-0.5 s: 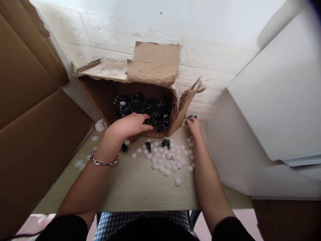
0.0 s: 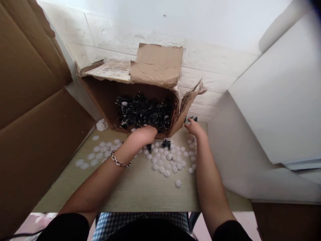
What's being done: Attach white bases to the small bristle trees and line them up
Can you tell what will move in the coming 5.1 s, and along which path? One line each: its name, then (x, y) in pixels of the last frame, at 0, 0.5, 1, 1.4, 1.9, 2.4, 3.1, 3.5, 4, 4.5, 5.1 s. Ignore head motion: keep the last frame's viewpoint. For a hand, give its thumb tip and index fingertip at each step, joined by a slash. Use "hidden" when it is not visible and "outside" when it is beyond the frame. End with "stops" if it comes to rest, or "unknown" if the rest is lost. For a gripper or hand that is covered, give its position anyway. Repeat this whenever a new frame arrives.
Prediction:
small frosted bristle tree: (149, 148) (149, 148) (149, 148) (163, 126) (175, 111) (187, 112) (180, 116) (183, 116) (165, 111) stops
left hand: (152, 141)/(154, 139) (149, 134)/(150, 136) (150, 137)/(151, 138) (157, 118)/(159, 122) (159, 104)/(163, 103) (178, 155)/(174, 157) (174, 160)/(173, 160) (172, 145)/(174, 140) (154, 106)/(155, 99) (156, 108)/(157, 100) (156, 110)/(157, 102)

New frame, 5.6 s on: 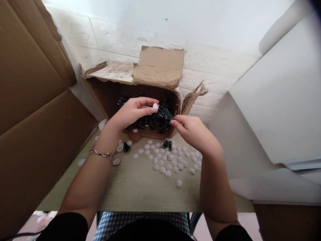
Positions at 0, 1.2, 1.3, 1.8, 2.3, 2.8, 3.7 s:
small frosted bristle tree: (165, 113) (163, 113) (162, 112) (169, 115) (212, 107) (192, 123) (190, 122)
round white base: (155, 107) (155, 110) (154, 108) (159, 114) (203, 107) hidden hidden
left hand: (158, 110)/(159, 103) (158, 112)/(158, 104) (156, 111)/(157, 103) (161, 117)/(163, 109) (151, 126)/(144, 129) (153, 127)/(144, 130) (162, 138)/(162, 141)
right hand: (174, 121)/(179, 131) (174, 113)/(166, 125) (174, 111)/(161, 116) (182, 105)/(163, 98) (235, 98)/(208, 99) (192, 117)/(192, 124) (191, 121)/(190, 121)

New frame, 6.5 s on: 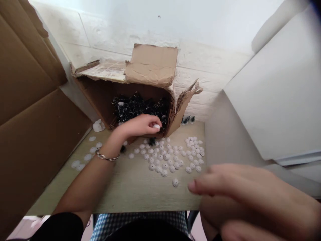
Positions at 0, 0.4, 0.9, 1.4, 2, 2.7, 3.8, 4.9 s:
small dark bristle tree: (153, 141) (153, 141) (149, 140) (142, 140) (150, 132) (149, 123) (161, 107) (163, 107)
round white base: (157, 127) (138, 106) (146, 101) (142, 99) (144, 100) (145, 100) (151, 103) (156, 109)
left hand: (158, 130)/(161, 129) (141, 106)/(145, 98) (141, 98)/(149, 96) (136, 97)/(143, 93) (137, 97)/(145, 94) (138, 97)/(148, 93) (143, 98)/(155, 97) (150, 103)/(164, 102)
right hand: (228, 232)/(197, 191) (154, 141)/(156, 136) (154, 141)/(153, 139) (144, 145)/(145, 139) (149, 133)/(144, 132) (151, 120)/(148, 122) (170, 107)/(165, 95) (172, 106)/(167, 99)

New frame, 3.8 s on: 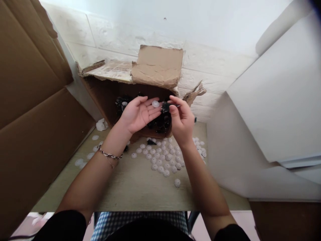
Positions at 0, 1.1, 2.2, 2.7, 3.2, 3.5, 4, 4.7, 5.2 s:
small dark bristle tree: (166, 107) (168, 107) (164, 107) (166, 106) (207, 108) (195, 121) (193, 127) (190, 122) (190, 122)
round white base: (155, 104) (161, 109) (156, 107) (161, 105) (203, 108) hidden hidden hidden (189, 126)
left hand: (147, 99)/(159, 98) (155, 103)/(168, 103) (151, 103)/(162, 101) (151, 99)/(163, 98) (157, 113)/(159, 106) (157, 128)/(157, 128) (153, 129)/(154, 132) (170, 163)/(174, 158) (168, 154)/(170, 157)
right hand: (175, 108)/(170, 96) (177, 107)/(171, 100) (160, 115)/(153, 109) (164, 119)/(153, 111) (211, 106)/(212, 101) (196, 119)/(197, 118) (193, 124)/(195, 125) (190, 128)/(191, 127) (193, 134)/(193, 134)

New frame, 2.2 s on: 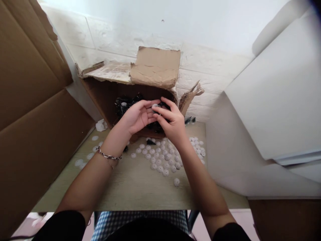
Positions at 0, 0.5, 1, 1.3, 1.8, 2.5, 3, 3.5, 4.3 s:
small dark bristle tree: (162, 107) (164, 106) (205, 108) (194, 121) (192, 127) (189, 122) stops
round white base: (155, 107) (159, 105) (201, 108) hidden hidden hidden (188, 126) stops
left hand: (150, 103)/(160, 101) (150, 100)/(161, 98) (156, 113)/(158, 106) (156, 127)/(156, 128) (153, 129)/(153, 132) (169, 162)/(174, 158) (167, 153)/(169, 156) (168, 154)/(170, 157) (170, 150)/(167, 147)
right hand: (159, 115)/(152, 109) (162, 119)/(152, 111) (209, 106)/(210, 101) (195, 119)/(196, 118) (192, 124)/(194, 125) (189, 128)/(190, 127) (192, 134)/(192, 134) unknown

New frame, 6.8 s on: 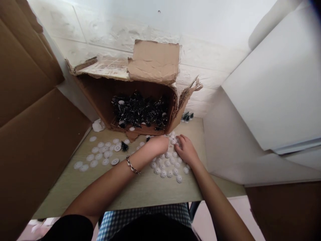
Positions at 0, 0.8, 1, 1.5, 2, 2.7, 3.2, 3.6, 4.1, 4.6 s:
round white base: hidden (179, 144) (182, 144) (182, 144) (183, 144) (188, 143) (185, 142) (176, 143) (163, 143) (162, 143)
round white base: hidden hidden hidden hidden hidden (178, 137) (174, 138) (171, 140) (167, 141) (166, 141)
left hand: (165, 144)/(166, 145) (167, 144)/(166, 145) (166, 145)/(166, 145) (160, 143)/(163, 141) (166, 147)/(166, 143) (178, 140)/(181, 141) (179, 135)/(182, 135) (168, 136)/(172, 136) (164, 136)/(167, 135) (165, 136)/(166, 135)
right hand: (176, 145)/(177, 136) (178, 144)/(178, 143) (177, 144)/(180, 144) (179, 143)/(180, 142) (179, 144)/(181, 143) (186, 141)/(185, 141) (183, 140)/(183, 141) (164, 137)/(165, 137) (181, 173)/(186, 150) (178, 181)/(185, 147)

